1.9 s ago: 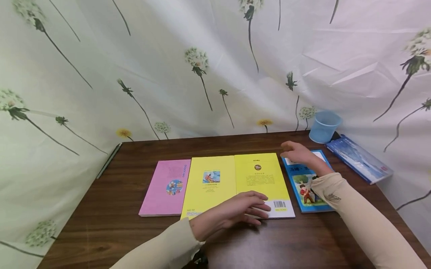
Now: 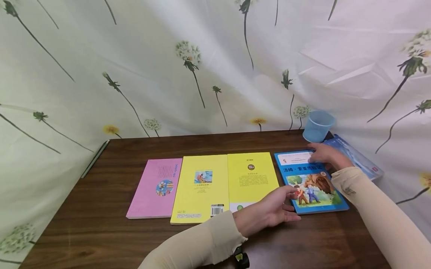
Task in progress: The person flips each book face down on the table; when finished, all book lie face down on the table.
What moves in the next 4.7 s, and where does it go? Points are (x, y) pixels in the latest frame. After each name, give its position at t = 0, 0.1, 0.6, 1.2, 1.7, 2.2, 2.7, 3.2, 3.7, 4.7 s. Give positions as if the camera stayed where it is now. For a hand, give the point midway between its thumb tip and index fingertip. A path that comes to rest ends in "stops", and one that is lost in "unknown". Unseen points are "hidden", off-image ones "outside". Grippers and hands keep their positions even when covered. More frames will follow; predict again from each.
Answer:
blue illustrated book: (310, 181) (310, 181) (310, 179) (309, 180) (305, 181) (306, 184) (308, 189) (312, 185) (313, 170) (312, 160)
left hand: (289, 192) (290, 192) (287, 189) (289, 191) (290, 195) (291, 196) (292, 192) (285, 181) stops
right hand: (300, 153) (300, 153) (300, 153) (300, 154) (297, 154) (268, 147) (261, 151) (270, 143) (283, 132) (302, 117)

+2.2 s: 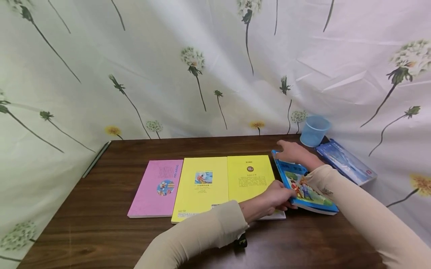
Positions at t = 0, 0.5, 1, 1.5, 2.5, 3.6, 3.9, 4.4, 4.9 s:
blue illustrated book: (304, 183) (305, 188) (309, 185) (310, 170) (309, 159) (305, 177) (303, 179) stops
left hand: (289, 196) (290, 191) (284, 181) (280, 180) (281, 181) (282, 193) (277, 190) (276, 192) (281, 201)
right hand: (267, 149) (261, 153) (269, 145) (282, 134) (300, 120) (300, 148) (299, 152) (298, 155) (299, 157)

